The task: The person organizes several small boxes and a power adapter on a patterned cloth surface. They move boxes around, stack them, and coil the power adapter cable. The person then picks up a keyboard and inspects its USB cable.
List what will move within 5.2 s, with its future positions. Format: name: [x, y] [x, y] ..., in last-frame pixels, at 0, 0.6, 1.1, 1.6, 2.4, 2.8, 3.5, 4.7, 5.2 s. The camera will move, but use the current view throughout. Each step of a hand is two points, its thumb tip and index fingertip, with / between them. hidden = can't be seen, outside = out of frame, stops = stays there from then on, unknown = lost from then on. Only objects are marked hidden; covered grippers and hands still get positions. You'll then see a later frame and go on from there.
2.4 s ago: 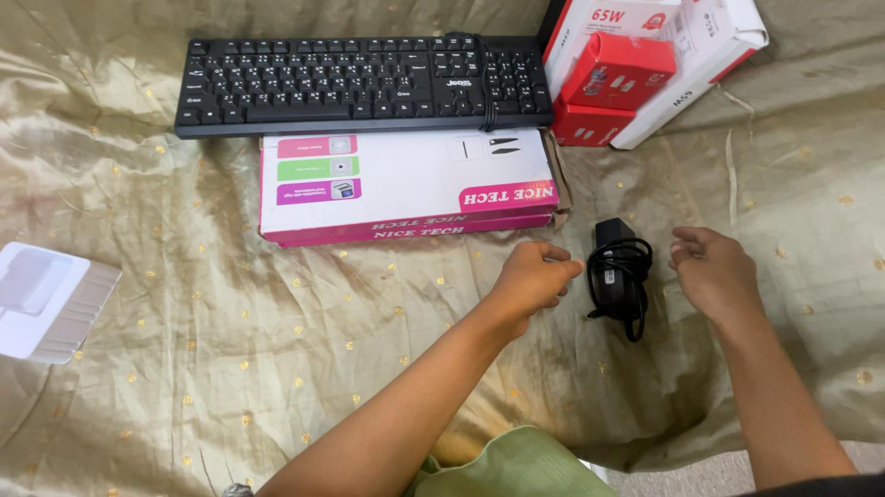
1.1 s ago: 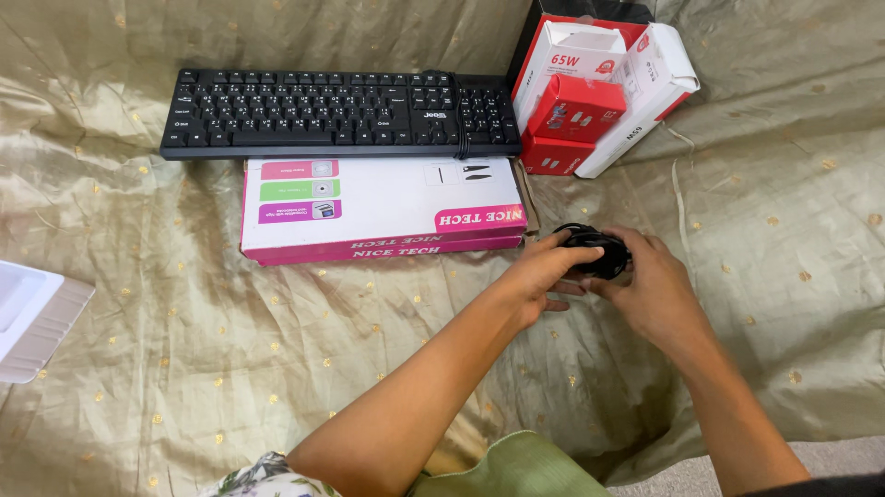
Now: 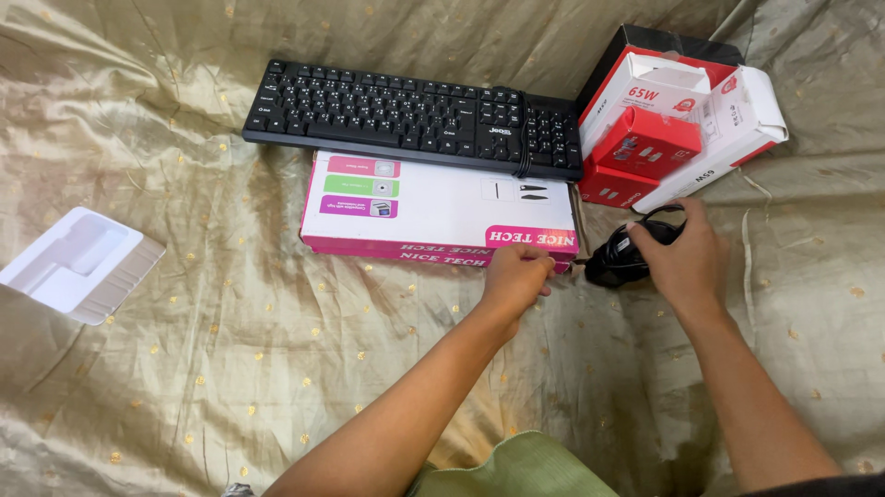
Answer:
black power adapter with cable: [629, 254] [616, 177] [619, 183] [617, 187] [626, 185] [626, 185] [626, 185] [592, 140] [500, 160]
left hand: [550, 260]/[550, 262] [527, 259]/[523, 257] [527, 261]/[527, 267] [509, 270]/[510, 272] [466, 255]/[470, 255] [452, 246]/[457, 245] [508, 237]/[514, 240] [526, 187]/[490, 168] [537, 214]/[487, 155]
right hand: [630, 225]/[669, 201] [608, 166]/[653, 146] [601, 171]/[653, 156] [604, 191]/[667, 157] [519, 160]/[549, 127] [499, 176]/[526, 130] [535, 159]/[560, 124] [624, 111]/[628, 109] [569, 96]/[530, 128]

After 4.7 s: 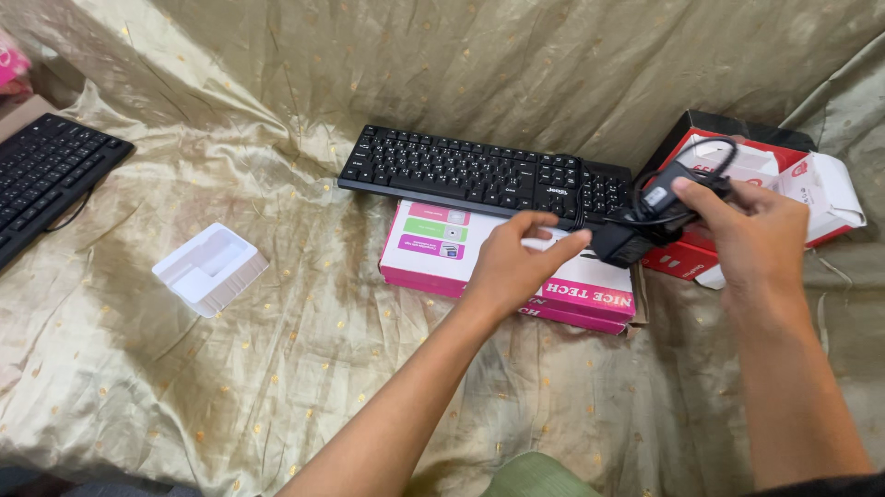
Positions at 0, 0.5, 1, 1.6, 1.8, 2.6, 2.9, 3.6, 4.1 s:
black power adapter with cable: [654, 211] [558, 217] [565, 234] [553, 245] [550, 233] [574, 258] [584, 269] [633, 282] [619, 267]
left hand: [581, 244]/[551, 226] [585, 267]/[548, 212] [583, 285]/[549, 231] [555, 232]/[556, 232] [544, 216]/[555, 225] [559, 250]/[564, 245] [581, 254]/[546, 270] [472, 240]/[447, 207] [618, 254]/[579, 261]
right hand: [686, 188]/[692, 187] [626, 169]/[589, 193] [616, 211]/[596, 212] [626, 231]/[607, 228] [631, 242]/[651, 215] [589, 233]/[563, 237] [595, 236]/[577, 249] [639, 246]/[613, 262] [643, 229]/[616, 239]

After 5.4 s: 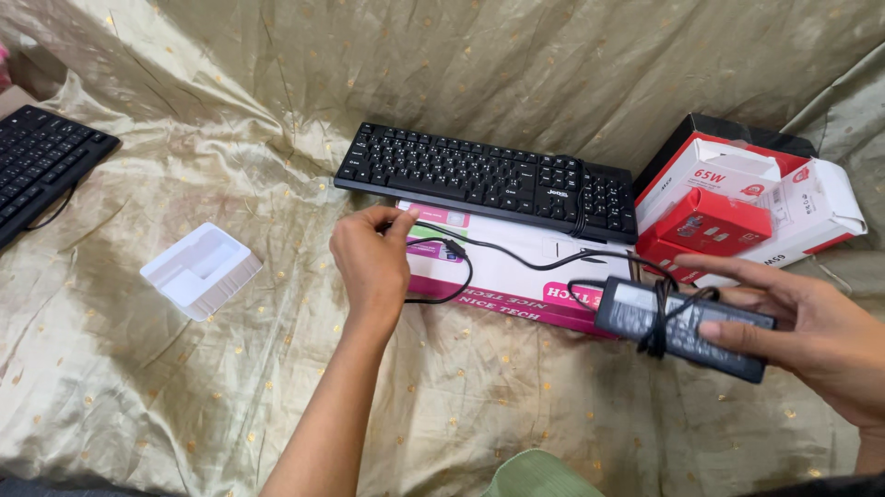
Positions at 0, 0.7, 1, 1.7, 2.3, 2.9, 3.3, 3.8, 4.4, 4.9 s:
black power adapter with cable: [682, 329] [671, 278] [614, 254] [752, 280] [855, 310] [680, 284] [610, 338] [518, 215] [404, 180] [309, 159]
left hand: [411, 214]/[399, 217] [450, 242]/[428, 234] [588, 254]/[559, 225] [380, 229]/[377, 231] [272, 272]/[265, 274] [589, 257]/[544, 203] [631, 335]/[602, 342] [517, 212]/[506, 215] [396, 173]/[404, 181] [317, 162]/[282, 158]
right hand: [709, 328]/[694, 268] [708, 269]/[688, 243] [653, 250]/[638, 224] [799, 279]/[775, 244] [842, 302]/[822, 281] [721, 256]/[690, 248] [652, 251]/[613, 255] [530, 269]/[518, 236] [521, 294]/[520, 335] [529, 285]/[521, 316]

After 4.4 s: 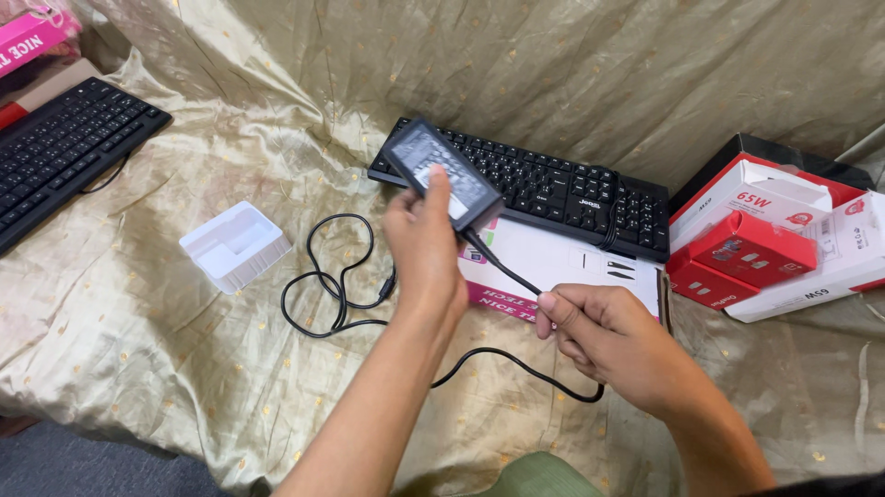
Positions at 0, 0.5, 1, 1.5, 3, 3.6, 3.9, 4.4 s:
black power adapter with cable: [442, 175] [353, 148] [446, 149] [583, 238] [576, 222] [542, 239] [541, 248] [584, 203]
left hand: [435, 168]/[441, 176] [361, 151]/[327, 145] [451, 142]/[453, 123] [592, 247]/[593, 191] [550, 212]/[533, 202] [526, 208]/[511, 215] [521, 217]/[521, 223] [528, 186]/[561, 196]
right hand: [549, 301]/[544, 341] [558, 292]/[547, 322] [625, 216]/[601, 239] [624, 207]/[629, 199] [640, 202]/[615, 249] [604, 224]/[582, 276] [609, 245]/[608, 289] [670, 212]/[635, 230]

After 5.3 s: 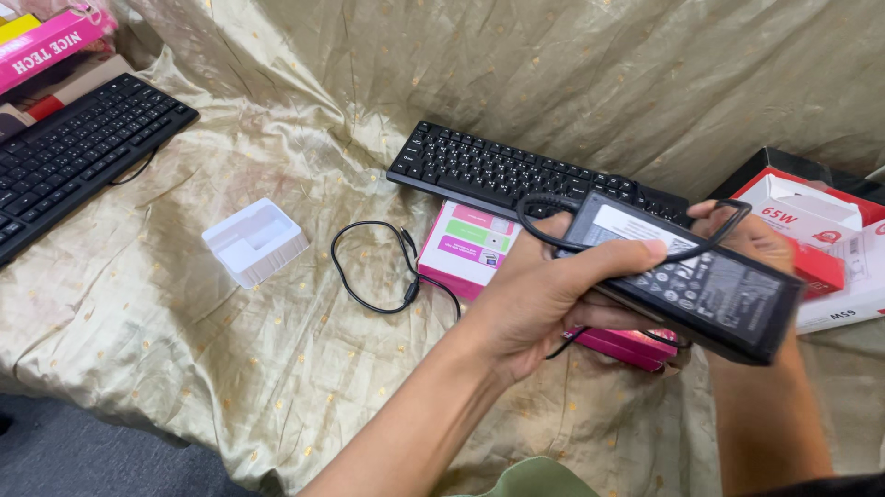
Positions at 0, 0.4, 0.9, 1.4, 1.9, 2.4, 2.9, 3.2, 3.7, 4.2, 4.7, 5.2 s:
black power adapter with cable: [680, 276] [579, 210] [581, 223] [545, 228] [561, 267] [599, 315] [585, 225] [556, 204] [543, 245] [597, 305] [627, 343] [645, 267]
left hand: [646, 250]/[650, 243] [580, 203]/[576, 208] [594, 226]/[551, 186] [569, 234]/[532, 189] [574, 283]/[555, 226] [590, 315]/[591, 264] [536, 197]/[554, 187] [540, 200]/[523, 180] [561, 257]/[534, 207] [614, 331]/[598, 274] [635, 354]/[635, 291] [598, 235]/[611, 225]
right hand: [731, 205]/[699, 211] [572, 254]/[563, 280] [570, 276]/[573, 307] [543, 292]/[543, 328] [611, 311]/[612, 320] [643, 320]/[657, 323] [625, 234]/[593, 258] [546, 264]/[527, 298] [571, 303]/[560, 320] [624, 347]/[638, 336] [680, 357]/[703, 342] [696, 273]/[664, 275]

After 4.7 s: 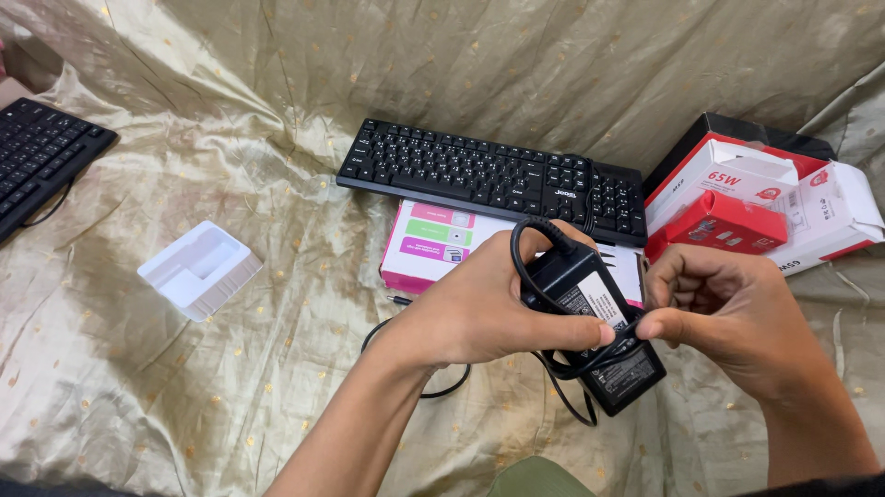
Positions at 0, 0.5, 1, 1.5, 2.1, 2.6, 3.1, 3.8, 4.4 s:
black power adapter with cable: [593, 326] [602, 249] [559, 247] [569, 219] [495, 226] [601, 297] [596, 226] [473, 198] [467, 201]
left hand: [601, 343]/[595, 276] [552, 226]/[564, 212] [545, 233]/[541, 224] [545, 212]/[536, 203] [515, 224]/[483, 196] [612, 308]/[601, 265] [543, 202]/[559, 192] [489, 194]/[450, 167] [451, 190]/[441, 185]
right hand: [644, 330]/[664, 313] [651, 247]/[621, 252] [574, 275]/[572, 281] [585, 249]/[572, 268] [520, 315]/[517, 335] [674, 262]/[669, 248] [651, 209]/[634, 220] [515, 276]/[512, 310] [476, 305]/[476, 328]

